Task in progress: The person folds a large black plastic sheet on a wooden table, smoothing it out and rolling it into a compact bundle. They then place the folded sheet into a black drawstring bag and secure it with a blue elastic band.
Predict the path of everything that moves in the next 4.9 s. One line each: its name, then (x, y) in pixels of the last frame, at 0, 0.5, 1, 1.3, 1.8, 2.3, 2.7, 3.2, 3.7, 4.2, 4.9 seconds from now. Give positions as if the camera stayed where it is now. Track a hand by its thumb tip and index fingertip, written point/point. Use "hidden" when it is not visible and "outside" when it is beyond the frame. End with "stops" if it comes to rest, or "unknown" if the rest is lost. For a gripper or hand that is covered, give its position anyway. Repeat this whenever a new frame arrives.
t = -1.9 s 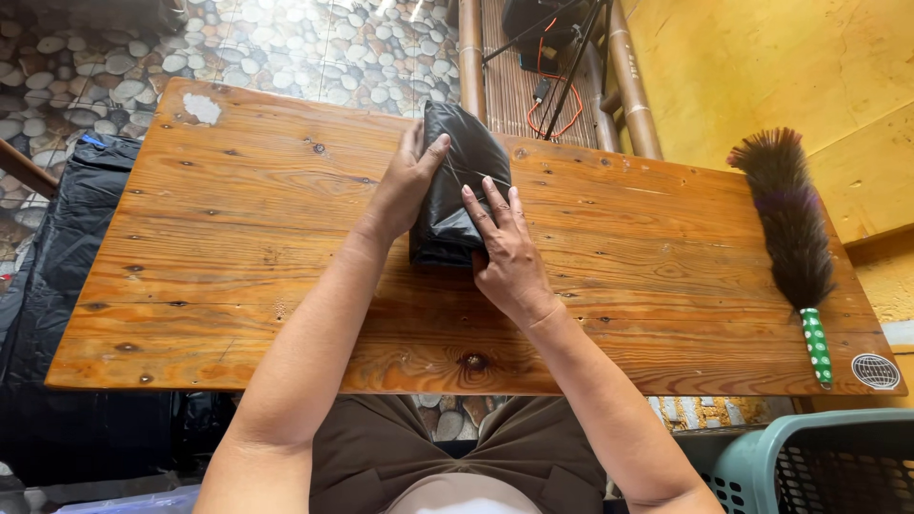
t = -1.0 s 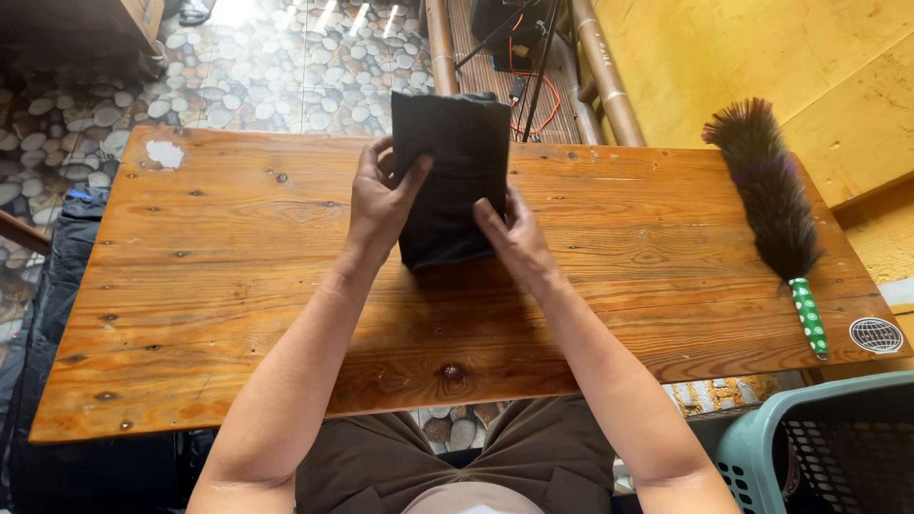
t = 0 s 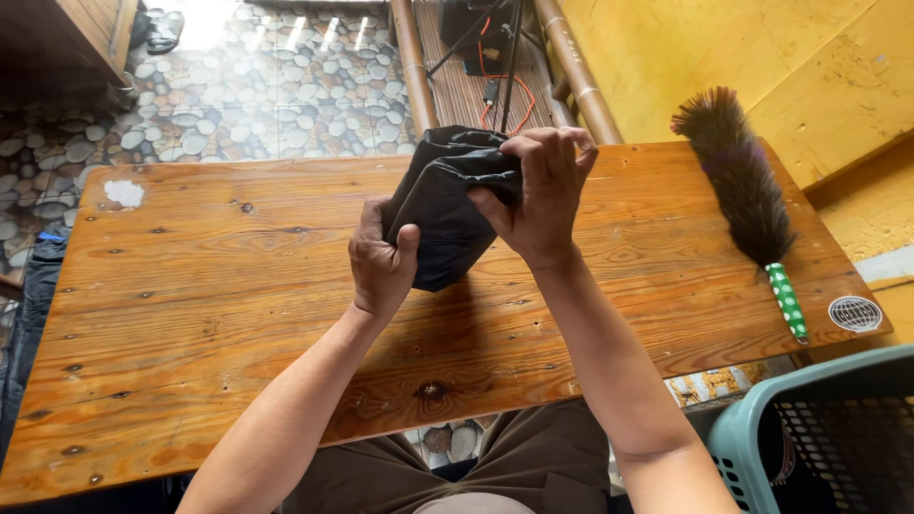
folded black plastic sheet: (450, 204) (458, 221) (463, 225) (418, 257) (453, 229) (480, 237) (473, 250) (471, 260) (429, 214) (428, 211) (440, 195)
feather duster with green handle: (747, 203) (747, 203) (747, 203) (747, 203) (747, 203) (747, 203) (747, 203) (747, 203) (753, 196) (625, 182) (636, 212)
left hand: (411, 224)/(400, 210) (460, 242)/(419, 217) (462, 233)/(418, 222) (435, 236)/(402, 213) (448, 221)/(408, 177) (432, 219)/(422, 190) (414, 199)/(424, 218) (430, 198)/(428, 214) (361, 180)/(369, 199) (362, 178)/(374, 196) (409, 204)/(396, 184)
right hand: (466, 202)/(502, 152) (471, 185)/(475, 141) (498, 152)/(499, 168) (404, 239)/(416, 196) (483, 162)/(502, 203) (457, 207)/(473, 191) (441, 197)/(469, 205) (451, 186)/(469, 211) (713, 228)/(746, 212) (648, 266)/(655, 228) (646, 287)/(643, 263)

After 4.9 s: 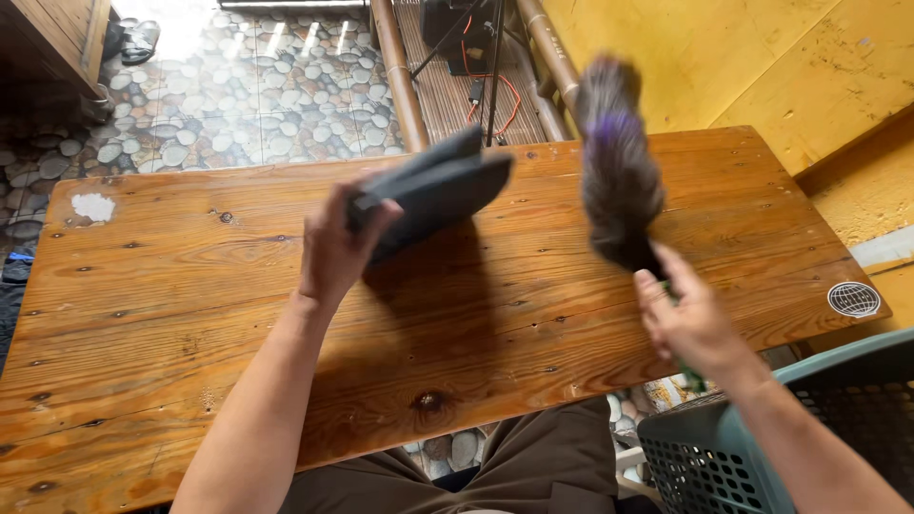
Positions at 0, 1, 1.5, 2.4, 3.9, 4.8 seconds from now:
folded black plastic sheet: (426, 197) (466, 212) (434, 215) (419, 236) (455, 215) (452, 211)
feather duster with green handle: (628, 207) (703, 201) (737, 183) (734, 193) stops
left hand: (393, 207)/(378, 187) (433, 259)/(457, 229) (379, 204)/(376, 184) (307, 194)/(351, 211) (428, 248)/(390, 159) (443, 218)/(420, 192)
right hand: (641, 284)/(638, 259) (713, 255)/(734, 229) (729, 223)/(767, 189) (457, 235)/(491, 196) (485, 209)/(502, 198) (476, 172)/(482, 181)

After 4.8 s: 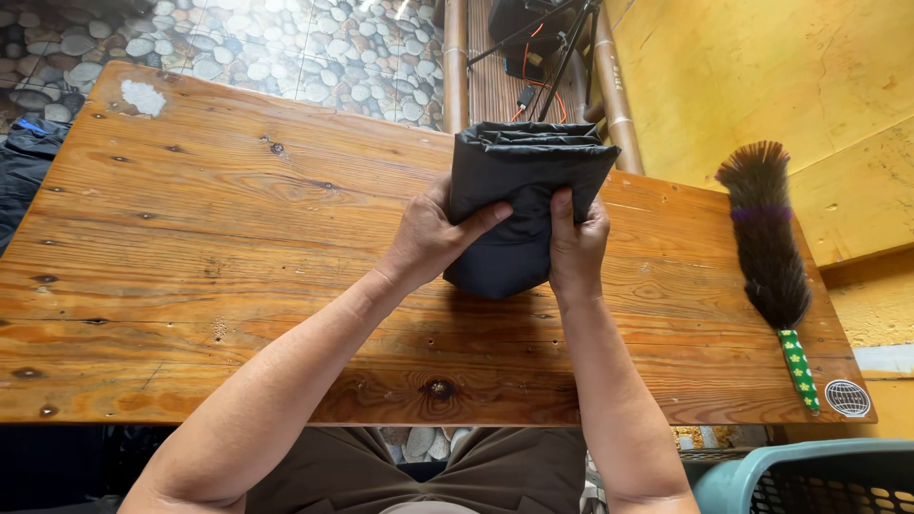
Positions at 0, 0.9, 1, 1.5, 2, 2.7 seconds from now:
folded black plastic sheet: (523, 207) (513, 251) (508, 266) (473, 253) (449, 248) (451, 256)
left hand: (517, 211)/(496, 179) (480, 183)/(458, 159) (486, 192)/(464, 181) (452, 173)/(432, 188) (397, 167)/(393, 207) (439, 207)/(419, 178)
right hand: (562, 175)/(558, 186) (507, 208)/(522, 215) (491, 230)/(510, 226) (462, 178)/(477, 195) (421, 192)/(423, 187) (426, 198)/(429, 194)

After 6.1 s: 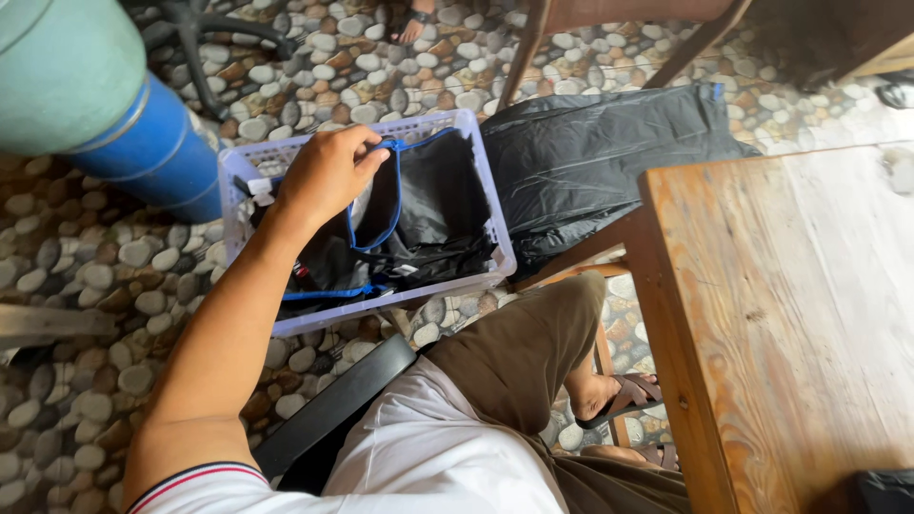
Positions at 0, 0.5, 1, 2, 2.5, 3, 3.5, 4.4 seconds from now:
black bag with blue trim: (411, 193) (682, 197) (877, 301) outside outside outside outside outside
left hand: (380, 155)/(379, 143) (735, 127)/(765, 113) outside outside outside outside outside outside

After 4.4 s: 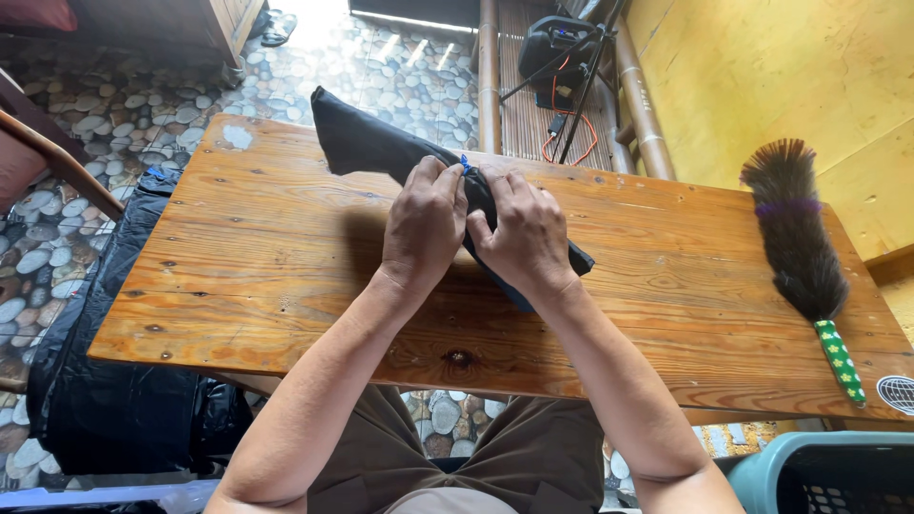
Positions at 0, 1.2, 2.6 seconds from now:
folded black plastic sheet: (517, 243) (512, 217) (505, 243)
black bag with blue trim: (388, 146) (458, 74) (443, 110)
left hand: (459, 179)/(461, 169) (455, 167)/(408, 139) (475, 211)/(453, 191)
right hand: (475, 213)/(482, 169) (527, 167)/(544, 138) (526, 239)/(539, 189)

